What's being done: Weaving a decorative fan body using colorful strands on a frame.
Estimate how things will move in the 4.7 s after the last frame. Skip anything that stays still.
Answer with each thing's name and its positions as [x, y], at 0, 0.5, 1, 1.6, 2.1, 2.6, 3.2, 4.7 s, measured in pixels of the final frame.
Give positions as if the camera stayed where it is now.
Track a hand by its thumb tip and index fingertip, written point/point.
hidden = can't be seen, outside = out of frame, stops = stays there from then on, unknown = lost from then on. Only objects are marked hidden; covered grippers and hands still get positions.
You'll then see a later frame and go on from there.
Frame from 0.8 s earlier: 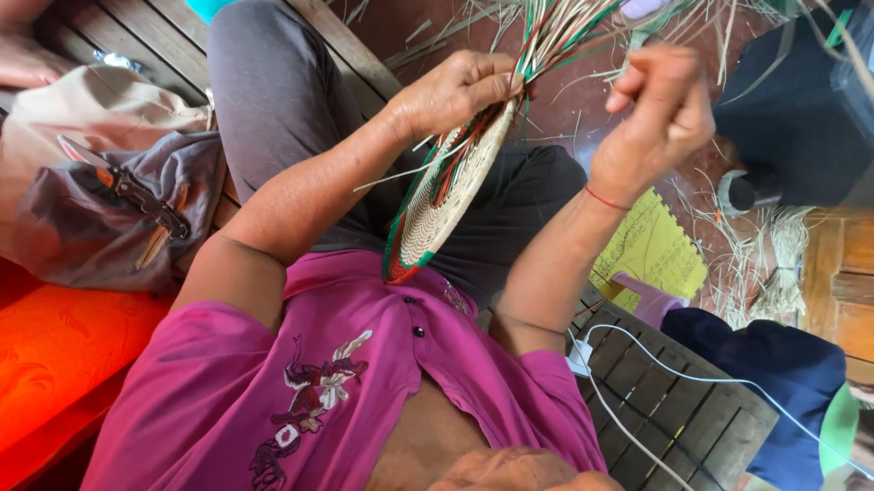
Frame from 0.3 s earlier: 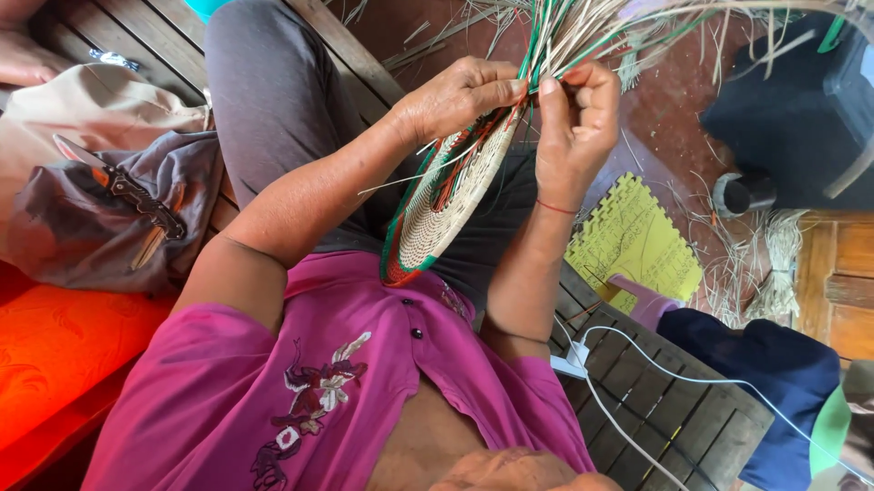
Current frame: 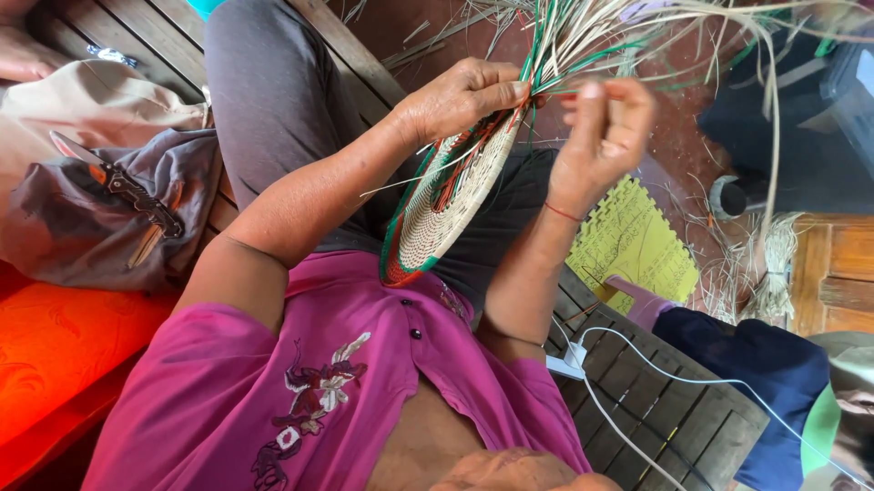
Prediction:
woven straw fan with colorful loose strands: [452, 188] [455, 189] [456, 190] [453, 190] [453, 190] [451, 175] [447, 173] [436, 176]
left hand: [524, 90]/[534, 111] [522, 93]/[513, 115] [524, 93]/[514, 116] [523, 92]/[522, 112] [521, 92]/[512, 115] [504, 83]/[526, 98] [506, 93]/[523, 108] [501, 91]/[519, 103]
right hand: [589, 85]/[608, 80] [558, 96]/[562, 77] [560, 95]/[560, 97] [533, 110]/[538, 102] [558, 107]/[561, 96] [481, 186]/[482, 173] [522, 140]/[540, 113] [539, 80]/[536, 75]

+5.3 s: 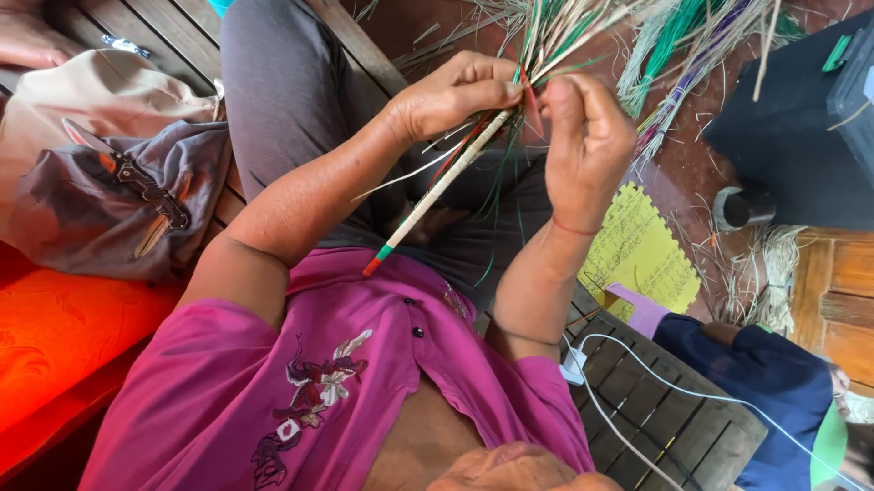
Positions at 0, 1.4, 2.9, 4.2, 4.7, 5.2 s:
left hand: [515, 94]/[514, 114] [516, 98]/[534, 112] [520, 97]/[541, 107] [523, 121]/[542, 125] [525, 102]/[530, 124] [522, 101]/[533, 122]
right hand: [554, 84]/[545, 79] [530, 134]/[532, 91] [482, 208]/[486, 187] [542, 89]/[554, 99] [575, 104]/[570, 90] [565, 82]/[562, 89]

